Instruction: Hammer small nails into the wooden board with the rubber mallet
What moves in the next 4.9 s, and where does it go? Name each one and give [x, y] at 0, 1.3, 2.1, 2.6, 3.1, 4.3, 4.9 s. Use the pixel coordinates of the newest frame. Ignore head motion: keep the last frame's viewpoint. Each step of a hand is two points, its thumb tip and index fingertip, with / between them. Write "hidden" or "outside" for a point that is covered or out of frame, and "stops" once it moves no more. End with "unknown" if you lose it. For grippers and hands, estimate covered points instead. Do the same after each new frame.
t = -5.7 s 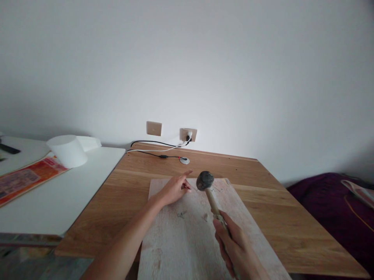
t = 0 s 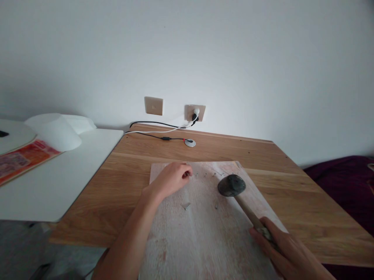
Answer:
rubber mallet with wooden handle: [244, 207] [222, 201] [222, 200] [222, 201] [223, 198] [219, 184] [217, 184]
left hand: [186, 177]/[192, 179] [184, 176]/[189, 175] [185, 177]/[190, 178] [187, 177]/[190, 178] [187, 176]/[193, 168] [185, 176]/[193, 155] [186, 176]/[193, 155]
right hand: [249, 230]/[251, 228] [228, 217]/[226, 212] [229, 218]/[225, 207] [230, 220]/[226, 206] [227, 213]/[226, 212] [218, 197]/[225, 208] [217, 197]/[223, 208]

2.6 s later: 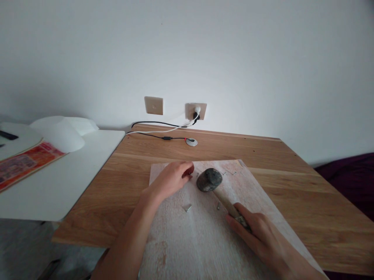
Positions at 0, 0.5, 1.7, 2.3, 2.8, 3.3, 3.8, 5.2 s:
rubber mallet with wooden handle: [224, 201] [226, 199] [220, 184] [218, 184] [216, 188] [215, 188] [217, 185] [213, 189]
left hand: [188, 177]/[191, 178] [188, 176]/[194, 168] [186, 176]/[193, 155] [187, 176]/[194, 154] [186, 176]/[192, 151] [186, 176]/[192, 151] [186, 176]/[192, 148] [183, 175]/[188, 146]
right hand: [233, 222]/[229, 207] [230, 215]/[229, 214] [220, 198]/[227, 210] [218, 198]/[225, 209] [216, 201]/[223, 211] [216, 200]/[223, 211] [215, 198]/[221, 209] [213, 204]/[218, 209]

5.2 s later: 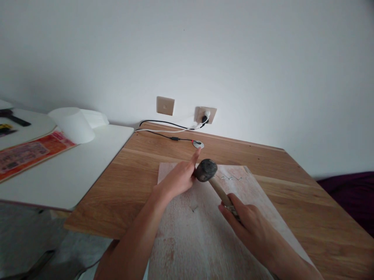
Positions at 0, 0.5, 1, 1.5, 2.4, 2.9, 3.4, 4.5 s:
rubber mallet with wooden handle: [220, 191] [226, 187] [240, 202] [247, 211] [247, 211] [245, 212] [245, 212] [230, 201]
left hand: [191, 176]/[198, 147] [193, 177]/[199, 147] [194, 177]/[202, 154] [198, 208]/[191, 201] [184, 177]/[191, 179] [191, 176]/[195, 176] [190, 177]/[192, 178] [188, 177]/[195, 166]
right hand: [220, 206]/[224, 211] [223, 202]/[225, 212] [239, 217]/[241, 224] [271, 249]/[246, 232] [274, 252]/[246, 233] [272, 252]/[247, 234] [270, 251]/[247, 234] [231, 213]/[231, 222]

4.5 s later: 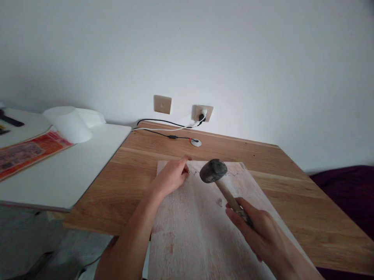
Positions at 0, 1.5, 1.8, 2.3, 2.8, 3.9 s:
rubber mallet with wooden handle: [227, 195] [216, 185] [215, 184] [218, 186] [217, 187] [248, 211]
left hand: [187, 174]/[193, 163] [186, 174]/[191, 153] [186, 174]/[191, 151] [185, 173]/[191, 154] [185, 173]/[191, 154] [220, 206]/[222, 210]
right hand: [228, 207]/[228, 216] [216, 196]/[221, 206] [213, 197]/[218, 205] [216, 197]/[220, 205] [216, 199]/[219, 206] [249, 228]/[248, 233]

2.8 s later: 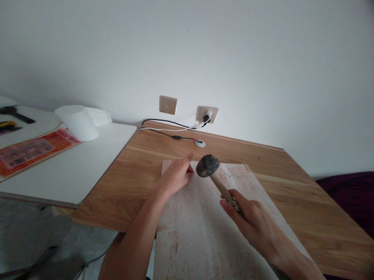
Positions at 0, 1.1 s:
rubber mallet with wooden handle: [222, 188] [253, 213]
left hand: [189, 174]/[195, 155] [225, 207]/[227, 211]
right hand: [221, 200]/[223, 207] [254, 230]/[253, 235]

